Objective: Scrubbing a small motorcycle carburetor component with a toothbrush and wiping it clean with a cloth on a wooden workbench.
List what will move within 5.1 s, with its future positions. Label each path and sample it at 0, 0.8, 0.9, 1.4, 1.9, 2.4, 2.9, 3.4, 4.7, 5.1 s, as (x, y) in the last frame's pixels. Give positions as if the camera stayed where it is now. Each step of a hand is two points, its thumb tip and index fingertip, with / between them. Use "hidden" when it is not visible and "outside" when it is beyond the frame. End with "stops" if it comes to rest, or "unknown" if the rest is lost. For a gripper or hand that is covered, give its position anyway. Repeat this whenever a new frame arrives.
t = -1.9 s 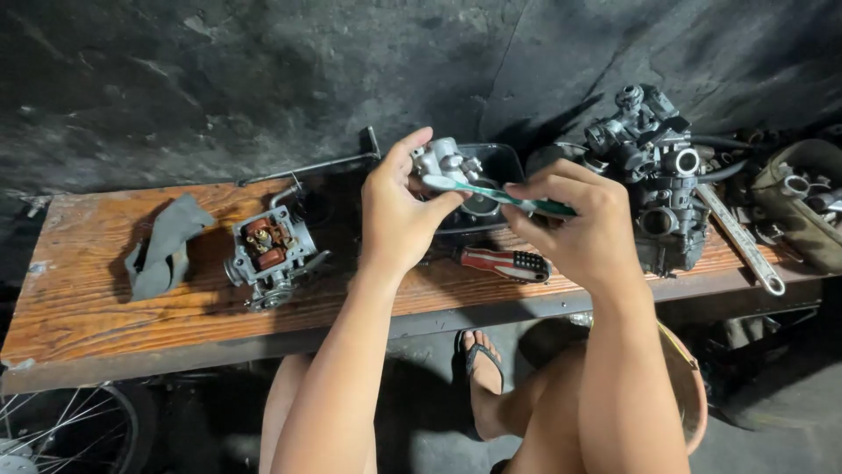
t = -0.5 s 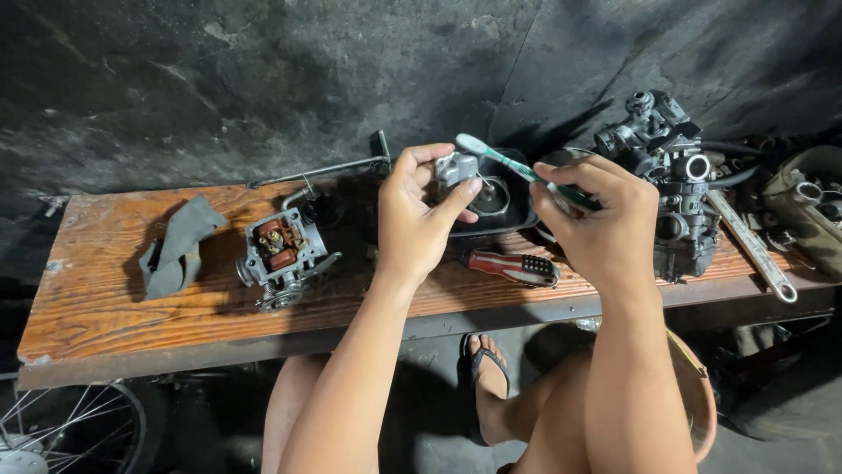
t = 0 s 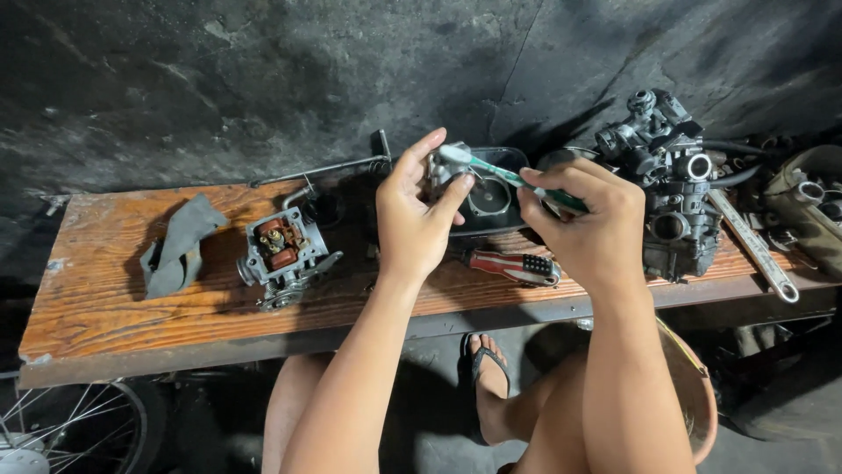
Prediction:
green and white toothbrush: (513, 179) (516, 175) (520, 169) (513, 178) (514, 208) (519, 176) (516, 177) (515, 187) (514, 171) (515, 178)
left hand: (470, 178)/(446, 133) (472, 182)/(444, 131) (473, 182)/(445, 130) (467, 182)/(438, 130) (475, 176)/(448, 134) (472, 171)/(451, 144) (460, 172)/(433, 165) (450, 176)/(422, 168) (467, 178)/(440, 136) (466, 177)/(440, 136)
right hand: (521, 184)/(523, 176) (521, 184)/(525, 172) (527, 181)/(530, 171) (519, 193)/(523, 181) (509, 214)/(510, 203) (530, 192)/(533, 174) (529, 191)/(532, 182) (531, 195)/(535, 189) (525, 186)/(525, 174) (527, 191)/(530, 180)

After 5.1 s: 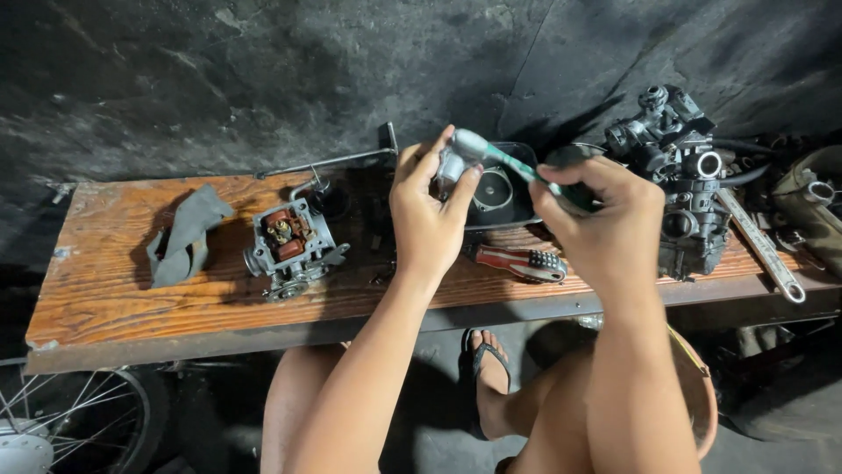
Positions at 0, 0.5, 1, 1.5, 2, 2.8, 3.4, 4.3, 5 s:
small silver carburetor float bowl: (455, 165) (458, 165) (462, 158) (470, 155) (471, 156) (464, 157) (470, 156) (459, 168) (461, 167)
green and white toothbrush: (525, 171) (518, 169) (535, 166) (521, 163) (513, 170) (520, 175) (536, 162) (530, 177) (542, 176)
left hand: (474, 170)/(449, 128) (477, 172)/(450, 136) (481, 171)/(457, 130) (460, 146)/(451, 121) (458, 149)/(452, 126) (466, 161)/(436, 121) (491, 174)/(455, 133) (471, 187)/(442, 111) (470, 189)/(443, 115)
right hand: (536, 184)/(540, 173) (526, 182)/(531, 171) (551, 182)/(557, 173) (537, 178)/(538, 162) (531, 186)/(530, 178) (532, 194)/(536, 190) (546, 181)/(551, 173) (542, 186)/(547, 180) (560, 192)/(561, 183)

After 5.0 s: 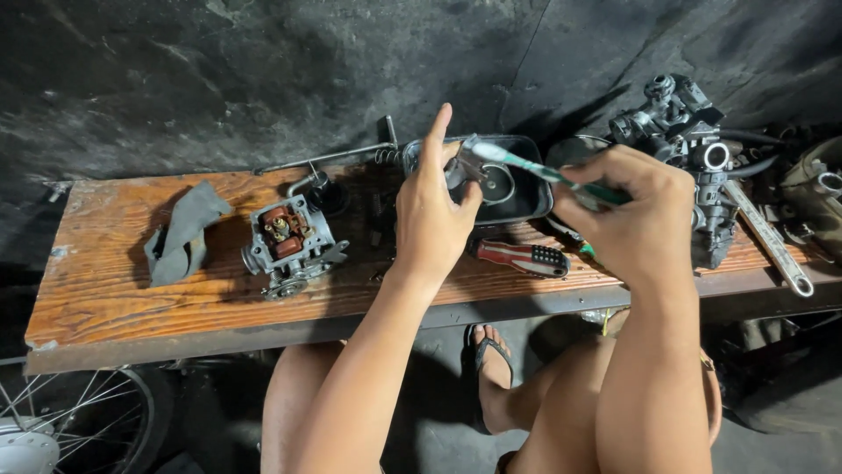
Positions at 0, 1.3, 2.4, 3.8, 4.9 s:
small silver carburetor float bowl: (462, 163) (456, 160) (459, 157) (457, 145) (463, 147)
green and white toothbrush: (545, 172) (526, 171) (530, 173) (527, 161) (533, 147)
left hand: (472, 185)/(444, 110) (488, 176)/(445, 107) (490, 175)/(444, 105) (470, 153)/(446, 125) (472, 163)/(448, 149)
right hand: (563, 188)/(564, 179) (537, 179)/(543, 171) (535, 180)/(544, 170) (537, 170)/(545, 164) (547, 165)/(552, 160)

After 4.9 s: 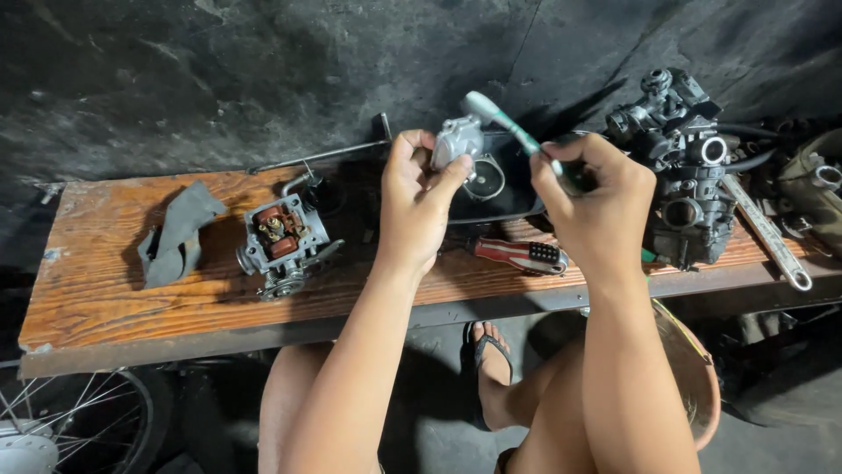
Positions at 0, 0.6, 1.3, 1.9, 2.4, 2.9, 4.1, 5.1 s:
green and white toothbrush: (528, 142) (523, 153) (520, 155) (529, 164) (536, 155) (529, 191) (521, 176) (529, 185)
left hand: (466, 158)/(442, 145) (455, 142)/(437, 135) (465, 151)/(445, 136) (443, 143)/(436, 134) (443, 147)/(440, 140) (491, 177)/(441, 121) (462, 181)/(450, 119) (469, 190)/(445, 108)
right hand: (542, 160)/(547, 155) (534, 167)/(542, 159) (531, 166)/(537, 159) (532, 175)/(543, 163) (545, 171)/(556, 161) (509, 187)/(505, 178) (529, 184)/(534, 180) (536, 197)/(539, 180)

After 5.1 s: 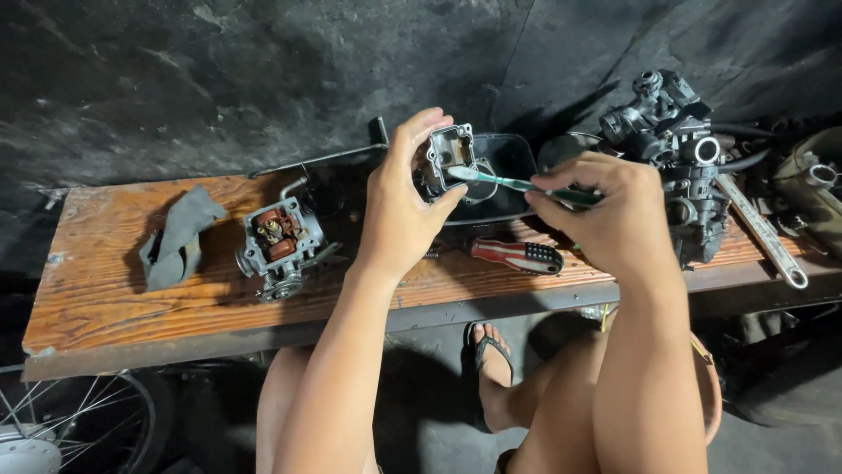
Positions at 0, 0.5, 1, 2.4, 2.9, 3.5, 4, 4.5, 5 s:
small silver carburetor float bowl: (450, 158) (445, 145) (456, 161) (465, 154) (458, 141) (438, 140) (478, 163) (468, 166) (441, 193)
green and white toothbrush: (524, 186) (521, 172) (515, 165) (527, 167) (525, 176) (527, 161) (524, 189) (478, 204) (478, 204)
left hand: (465, 191)/(439, 111) (455, 154)/(443, 108) (419, 135)/(472, 152) (442, 148)/(458, 118) (448, 146)/(462, 112) (459, 150)/(418, 95) (476, 196)/(482, 129) (479, 194)/(464, 114) (455, 188)/(454, 143)
right hand: (531, 197)/(533, 180) (524, 180)/(528, 173) (521, 174)/(530, 167) (543, 177)/(548, 164) (538, 189)/(542, 177) (543, 175)/(544, 163) (513, 180)/(504, 151) (468, 203)/(476, 127) (469, 232)/(458, 175)

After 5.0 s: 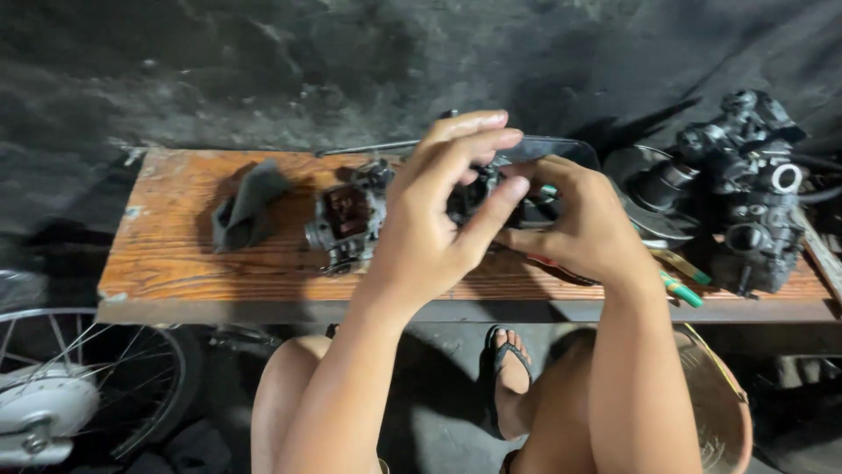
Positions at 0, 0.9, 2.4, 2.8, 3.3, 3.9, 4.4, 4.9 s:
small silver carburetor float bowl: (484, 192) (505, 187) (485, 201) (491, 198) (510, 166) (492, 183) (515, 186) (502, 156)
gray cloth rag: (247, 205) (431, 151) (452, 166) (473, 147) (509, 128) (479, 140) (485, 144) (479, 203)
left hand: (514, 185)/(518, 141) (411, 174)/(436, 115) (455, 161)/(489, 174) (463, 154)/(480, 197) (500, 175)/(498, 100) (456, 161)/(448, 130) (464, 155)/(483, 143) (477, 154)/(508, 119)
right hand: (510, 232)/(502, 176) (490, 228)/(537, 150) (466, 232)/(493, 166) (471, 232)/(493, 160) (491, 204)/(528, 136) (485, 213)/(503, 165) (524, 198)/(514, 174) (476, 208)/(527, 114)

